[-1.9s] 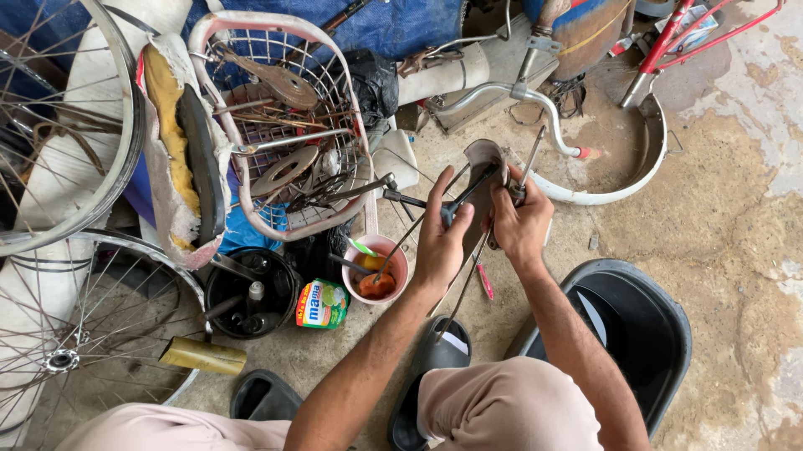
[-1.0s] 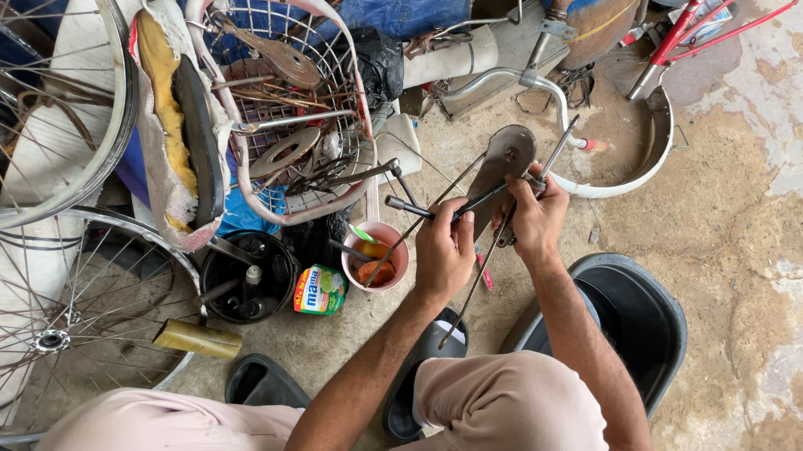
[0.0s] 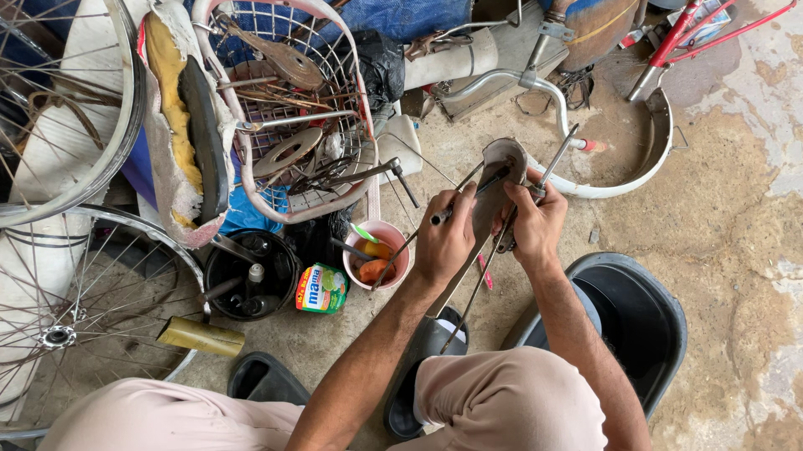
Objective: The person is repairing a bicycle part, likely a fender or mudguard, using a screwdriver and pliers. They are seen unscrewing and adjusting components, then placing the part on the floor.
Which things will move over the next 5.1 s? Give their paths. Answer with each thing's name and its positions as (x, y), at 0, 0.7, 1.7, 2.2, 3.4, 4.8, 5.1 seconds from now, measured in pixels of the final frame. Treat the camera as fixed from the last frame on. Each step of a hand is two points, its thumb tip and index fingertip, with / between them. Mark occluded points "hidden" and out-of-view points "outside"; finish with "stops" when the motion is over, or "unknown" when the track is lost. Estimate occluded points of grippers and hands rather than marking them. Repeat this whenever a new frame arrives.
white bicycle fender with wire stays: (486, 210) (486, 211) (472, 191) (477, 183) (471, 219) (461, 203) (458, 204)
black Y-shaped socket wrench: (462, 202) (466, 198) (440, 207) (443, 185) (443, 200) (445, 169) (434, 179)
screwdriver with red and black handle: (537, 190) (535, 192) (507, 205) (506, 209) (497, 173) (490, 164) (484, 161)
left hand: (474, 202)/(473, 184) (471, 204)/(475, 179) (499, 194)/(466, 185) (477, 190)/(479, 207) (475, 150)/(474, 182) (481, 143)/(460, 175) (469, 139)/(464, 169)
right hand: (509, 184)/(509, 167) (508, 184)/(510, 167) (485, 202)/(508, 176) (485, 220)/(505, 197) (479, 164)/(480, 182) (473, 151)/(472, 166) (465, 151)/(467, 167)

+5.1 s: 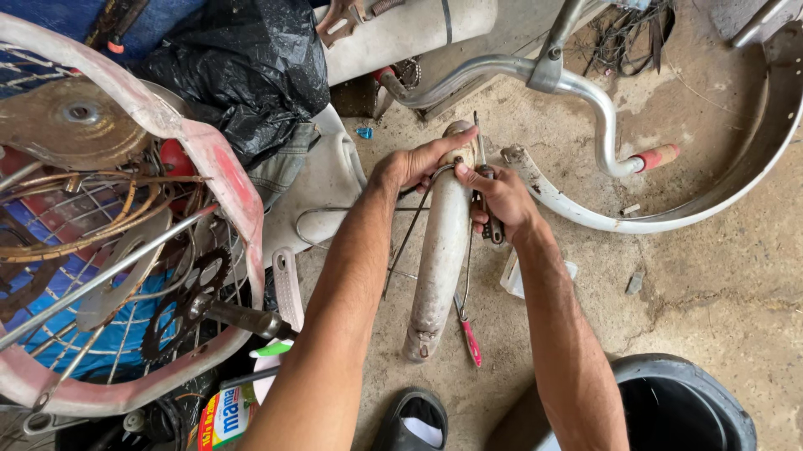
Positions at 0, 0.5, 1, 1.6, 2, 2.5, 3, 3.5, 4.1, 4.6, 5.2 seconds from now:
white bicycle fender with wire stays: (445, 241) (438, 237) (432, 237) (436, 260) stops
screwdriver with red and black handle: (487, 183) (472, 175) (466, 169) (472, 177) (494, 187) (473, 154) (475, 149) (463, 147) (448, 156) stops
left hand: (468, 134)/(467, 159) (442, 121)/(454, 139) (420, 141)/(406, 153) (453, 189)/(423, 151) (455, 185)/(432, 153) (449, 182)/(436, 155) stops
right hand: (457, 169)/(461, 187) (438, 166)/(452, 187) (434, 164)/(451, 185) (453, 174)/(463, 176) (499, 197)/(504, 178) (483, 149)/(490, 149) (486, 144)/(492, 142) (475, 137)/(489, 147) (474, 132)/(472, 138) (485, 150)/(491, 148) (468, 157)/(473, 158)

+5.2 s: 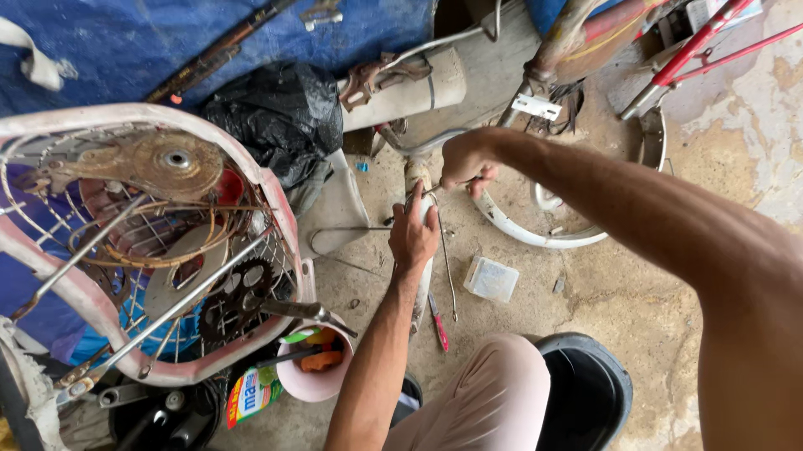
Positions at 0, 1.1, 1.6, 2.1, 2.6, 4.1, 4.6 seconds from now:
screwdriver with red and black handle: (440, 187) hidden (446, 198) (451, 198) (453, 194) (457, 201) (462, 210)
left hand: (433, 210)/(418, 181) (436, 212)/(418, 184) (447, 217)/(424, 208) (438, 216)/(432, 206) (436, 210)/(430, 204) (452, 224)/(427, 191) (452, 226)/(430, 191)
right hand: (453, 187)/(457, 187) (465, 193)/(476, 193) (472, 197)/(484, 196) (479, 201)/(486, 203) (473, 192)/(488, 202) (465, 205)/(481, 213) (491, 212)/(490, 212)

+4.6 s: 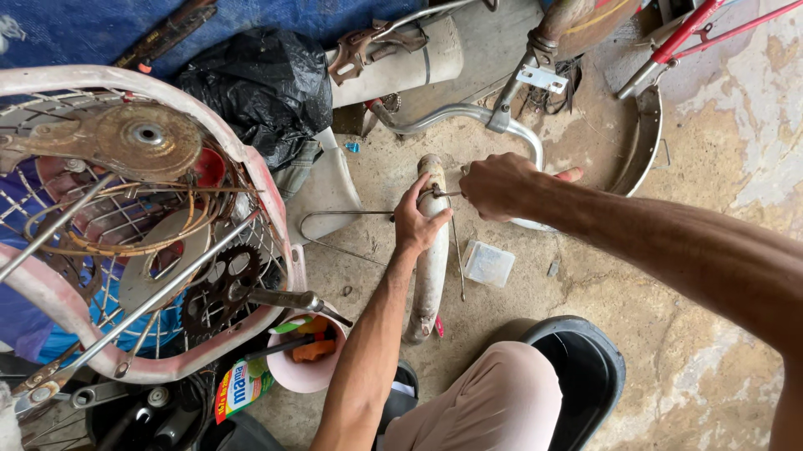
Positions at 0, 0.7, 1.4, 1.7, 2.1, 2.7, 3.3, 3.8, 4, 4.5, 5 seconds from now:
left hand: (449, 208)/(426, 170) (451, 208)/(427, 170) (449, 213)/(428, 176) (453, 214)/(430, 175) (451, 212)/(430, 174) (450, 211)/(428, 172) (449, 214)/(427, 175) (449, 211)/(425, 171) (449, 214)/(432, 164) (456, 226)/(449, 174) (456, 228)/(448, 179)
right hand: (494, 195)/(492, 196) (474, 194)/(480, 202) (482, 196)/(486, 193) (472, 196)/(477, 183) (496, 200)/(496, 201) (475, 198)/(485, 204) (503, 203)/(509, 207) (480, 183)/(486, 186) (476, 197)/(471, 204) (491, 206)/(502, 214) (495, 208)/(503, 214)

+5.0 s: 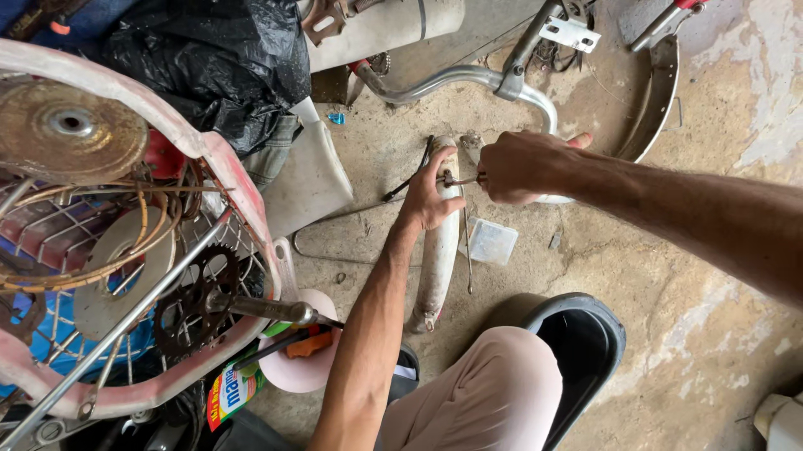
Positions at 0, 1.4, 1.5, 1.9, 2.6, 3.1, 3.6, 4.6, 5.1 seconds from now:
white bicycle fender with wire stays: (439, 243) (431, 208) (430, 208) (431, 213) (429, 213) (427, 210) (427, 212) (424, 227) (424, 262)
black Y-shaped socket wrench: (408, 182) hidden hidden hidden hidden hidden hidden (426, 136) (441, 159)
screwdriver with red and black handle: (479, 179) (471, 142) (470, 143) (465, 132) (446, 137) (438, 139) (448, 131) (454, 175) (454, 175)
left hand: (459, 204)/(452, 147) (451, 156)/(433, 125) (451, 157)/(431, 123) (446, 160)/(430, 131) (445, 164)/(431, 140) (440, 160)/(429, 135) (439, 157)/(427, 133) (440, 195)/(423, 154) (442, 248)/(432, 207)
right hand: (507, 187)/(517, 194) (494, 149)/(485, 149) (496, 151)/(485, 151) (472, 141)/(503, 145) (458, 141)/(483, 135) (481, 116)/(498, 120) (486, 111)/(507, 116) (433, 161)/(445, 154) (438, 212)/(424, 174)

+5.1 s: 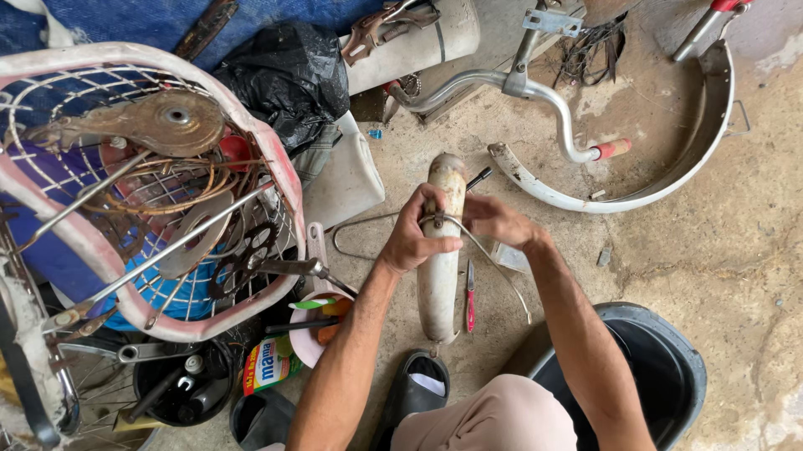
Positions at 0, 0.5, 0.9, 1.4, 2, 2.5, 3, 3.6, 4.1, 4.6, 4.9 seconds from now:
white bicycle fender with wire stays: (439, 257) (447, 262) (455, 290) (458, 272) (434, 340) (439, 356) (435, 342) (412, 319) (386, 300) (383, 285) (393, 284)
black Y-shaped socket wrench: (469, 188) (509, 235) (526, 251) (518, 297) (530, 324) (497, 323) (495, 324) (500, 282) (443, 230) (437, 225) (436, 229)
left hand: (454, 243)/(444, 210) (461, 236)/(462, 218) (471, 274)/(436, 181) (451, 271)/(443, 193) (327, 301)/(385, 191) (356, 270)/(396, 255) (367, 266)/(393, 255) (360, 248)/(380, 228) (341, 231)/(358, 208) (344, 218)/(358, 197) (352, 211)/(368, 191)
right hand: (464, 229)/(452, 199) (498, 240)/(482, 236) (509, 250)/(491, 247) (486, 295)/(469, 270) (494, 321)/(484, 290) (460, 323)/(453, 289) (465, 314)/(450, 291) (485, 277)/(481, 250) (440, 237)/(435, 229) (434, 232)/(428, 222) (422, 233)/(429, 222)

